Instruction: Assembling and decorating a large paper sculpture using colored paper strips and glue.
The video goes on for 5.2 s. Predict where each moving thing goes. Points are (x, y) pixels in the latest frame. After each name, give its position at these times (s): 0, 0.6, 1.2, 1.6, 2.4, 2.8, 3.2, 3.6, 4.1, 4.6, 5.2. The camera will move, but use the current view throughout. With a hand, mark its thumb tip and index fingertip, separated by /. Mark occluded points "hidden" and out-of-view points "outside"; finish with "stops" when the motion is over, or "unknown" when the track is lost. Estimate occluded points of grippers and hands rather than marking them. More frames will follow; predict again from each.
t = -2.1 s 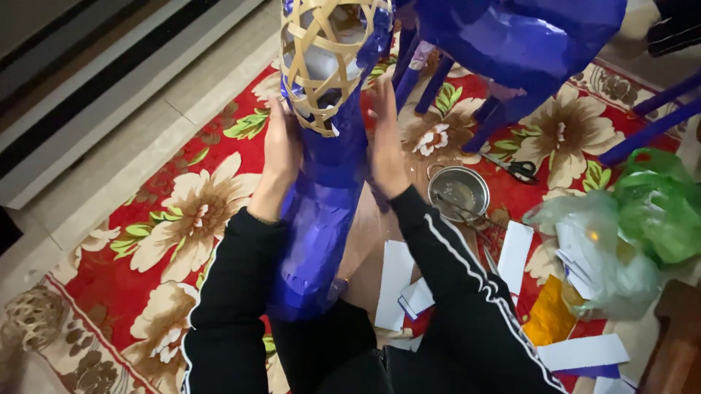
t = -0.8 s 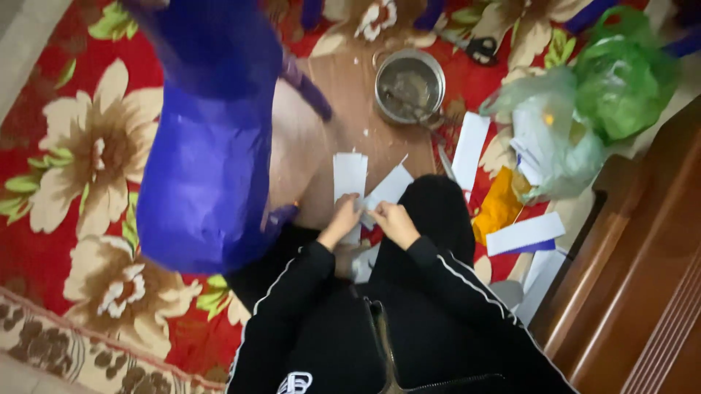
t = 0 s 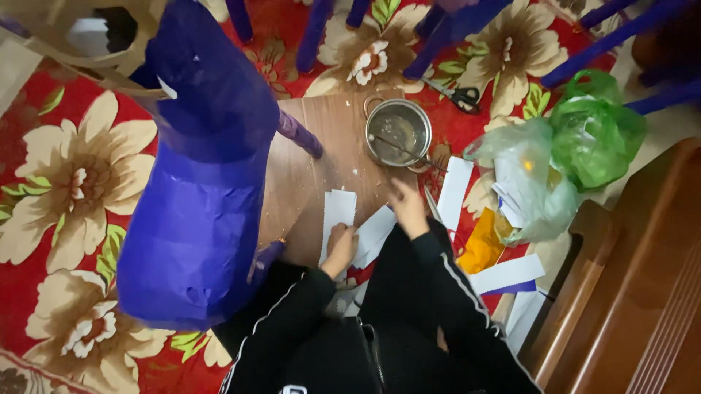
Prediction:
thin wooden glue brush: (403, 175) (367, 208) (321, 235) (320, 275) (325, 242) (322, 237) (323, 242) (329, 263) (368, 375) outside outside
blue paper strip with white back: (367, 235) (323, 231) (328, 224) (325, 212) (330, 223) (326, 229) (324, 230) (331, 231) (317, 202) (330, 236) (324, 279)
left hand: (357, 236)/(355, 234) (313, 239)/(310, 236) (324, 236)/(321, 235) (335, 241)/(322, 231) (335, 250)/(325, 233) (321, 238)/(320, 239) (318, 239)/(320, 239) (318, 225)/(326, 221) (298, 206)/(315, 197) (310, 232)/(324, 223) (305, 289)/(292, 268)
right hand: (391, 195)/(391, 179) (385, 215)/(377, 211) (361, 243)/(349, 230) (375, 283)/(364, 274) (367, 243)/(359, 233) (361, 245)/(351, 230) (360, 245)/(350, 233) (370, 238)/(362, 220) (396, 270)/(385, 255) (361, 228)/(346, 206) (323, 250)/(317, 245)

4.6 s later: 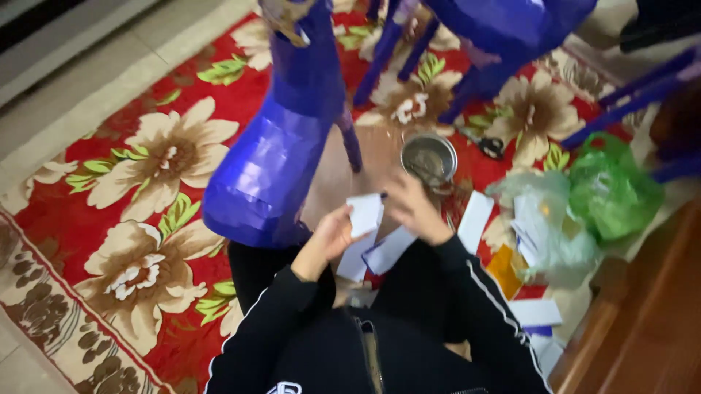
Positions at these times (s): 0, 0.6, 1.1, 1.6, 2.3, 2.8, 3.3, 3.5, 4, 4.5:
blue paper strip with white back: (365, 213) (368, 211) (346, 173) (322, 129) (344, 75) (341, 79) (340, 75) (338, 78) stops
left hand: (350, 206)/(361, 203) (355, 211)/(350, 190) (330, 186)/(325, 155) (280, 111)/(283, 105) (302, 15)/(308, 14) (304, 16)/(308, 18) (304, 15)/(310, 24) (306, 17)/(311, 30) (312, 19)/(310, 35) (323, 20)/(319, 15)
right hand: (393, 208)/(386, 184) (370, 193)/(365, 189) (348, 163)/(359, 168) (357, 155)/(367, 149) (393, 58)/(389, 53) (389, 44)/(384, 40) (384, 45)/(380, 42) (384, 45)/(379, 49) (386, 43)/(375, 50) (384, 51)/(382, 35)

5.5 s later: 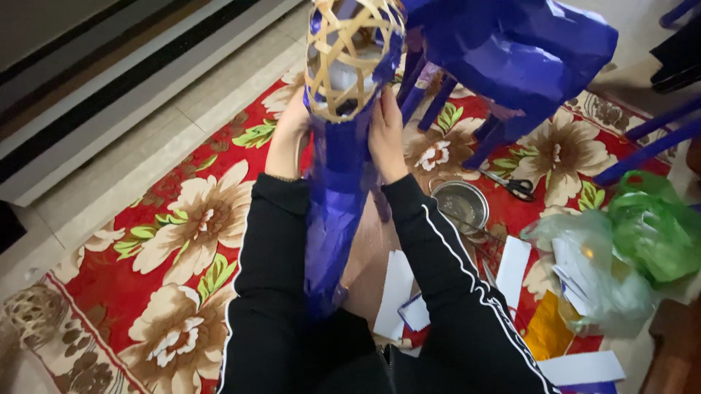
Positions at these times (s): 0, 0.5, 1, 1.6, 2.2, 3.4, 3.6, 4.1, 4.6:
thin wooden glue brush: (469, 230) (469, 230) (469, 230) (469, 230) (469, 230) (457, 217) (455, 218) (397, 242) (377, 252)
blue paper strip with white back: (342, 134) (328, 116) (324, 115) (320, 119) hidden hidden hidden hidden hidden
blue paper strip with white back: hidden hidden hidden hidden (398, 301) (430, 279) (411, 270) (369, 261) (368, 259)
left hand: (323, 77)/(326, 64) (280, 89)/(317, 65) (278, 88)/(318, 64) (272, 88)/(307, 74) (392, 278)/(394, 275) (422, 287)/(415, 278) (409, 282)/(403, 274) (367, 269)/(363, 264) (364, 266)/(364, 270)
right hand: (375, 100)/(376, 78) (338, 132)/(364, 91) (327, 132)/(357, 85) (358, 113)/(358, 87) (375, 317)/(373, 315) (445, 245)/(443, 238) (445, 240)/(441, 236) (416, 279)/(407, 268) (406, 287)/(397, 280)

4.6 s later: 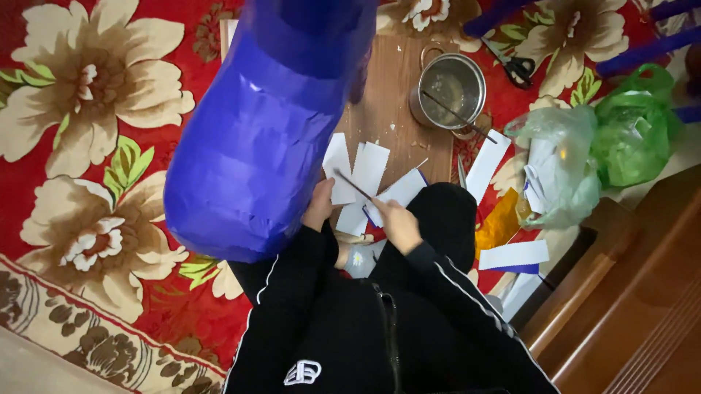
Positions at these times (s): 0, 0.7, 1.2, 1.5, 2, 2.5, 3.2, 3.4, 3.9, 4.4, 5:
thin wooden glue brush: (359, 189) (378, 211) (354, 178) (366, 166) (364, 175) (412, 209) (460, 140) (528, 247) stops
blue paper strip with white back: (338, 167) (344, 161) (348, 176) (342, 169) (344, 174) (363, 145) (373, 158) (381, 184) (368, 161) outside outside
left hand: (334, 177)/(333, 178) (351, 187)/(342, 176) (348, 191)/(342, 187) (339, 175)/(338, 178) (342, 182)/(340, 183) (348, 146)/(357, 141) (354, 158)/(363, 150) (356, 170)/(375, 174) (300, 187)/(301, 175) outside outside
right hand: (382, 211)/(374, 201) (398, 237)/(390, 225) (373, 193)/(361, 181) (383, 188)/(375, 176) (380, 195)/(368, 181) (423, 226)/(416, 215) (443, 160)/(454, 130) (407, 201)/(402, 188) (446, 152)/(448, 142) outside outside

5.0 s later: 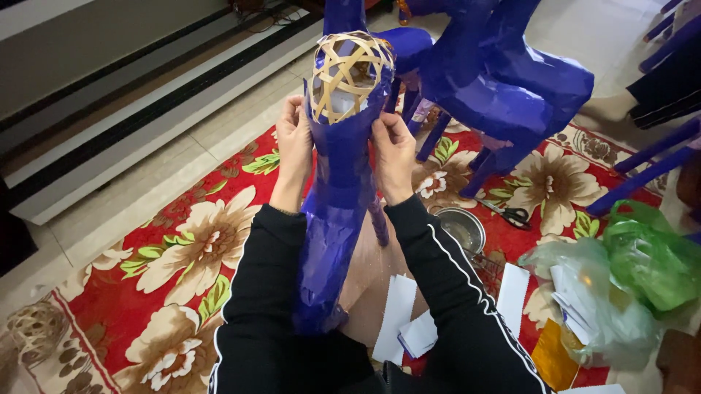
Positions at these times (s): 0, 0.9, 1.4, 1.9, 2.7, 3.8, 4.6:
blue paper strip with white back: hidden hidden hidden hidden hidden (403, 316) (394, 281)
left hand: (305, 100)/(310, 104) (316, 99)/(317, 102) (320, 107)/(324, 106) (292, 100)/(310, 79) (255, 126)/(281, 98) (395, 221)/(407, 218) (392, 286)/(387, 276)
right hand: (373, 120)/(371, 121) (373, 117)/(346, 135) (368, 120)/(351, 115) (377, 118)/(382, 116) (429, 185)/(426, 179) (403, 310)/(405, 302) (405, 305)/(407, 295)

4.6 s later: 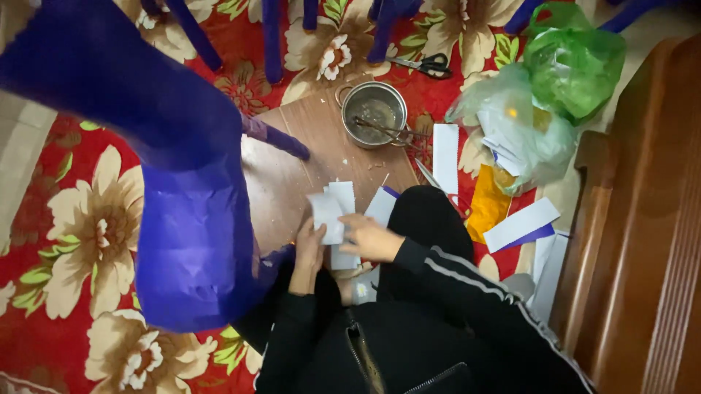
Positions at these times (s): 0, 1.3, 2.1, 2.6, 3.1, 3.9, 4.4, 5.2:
thin wooden glue brush: (386, 131) (343, 185) (336, 240) (335, 252) (321, 205) (326, 217) (333, 190) (369, 174)
blue paper strip with white back: (328, 217) (320, 214) (316, 210) (317, 209) (321, 216) (322, 219) (324, 218) (321, 234)
left hand: (327, 222)/(319, 211) (313, 226)/(310, 219) (312, 219)/(315, 222) (310, 213)/(311, 219) (319, 224)/(321, 228) (319, 225)/(322, 229) (319, 224)/(324, 224) (318, 246)/(294, 223)
right hand: (344, 240)/(345, 227) (378, 203)/(369, 198) (375, 255)/(367, 252) (375, 270)/(366, 264) (355, 223)/(344, 213) (356, 228)/(345, 224) (359, 209)/(346, 196) (316, 227)/(315, 224)

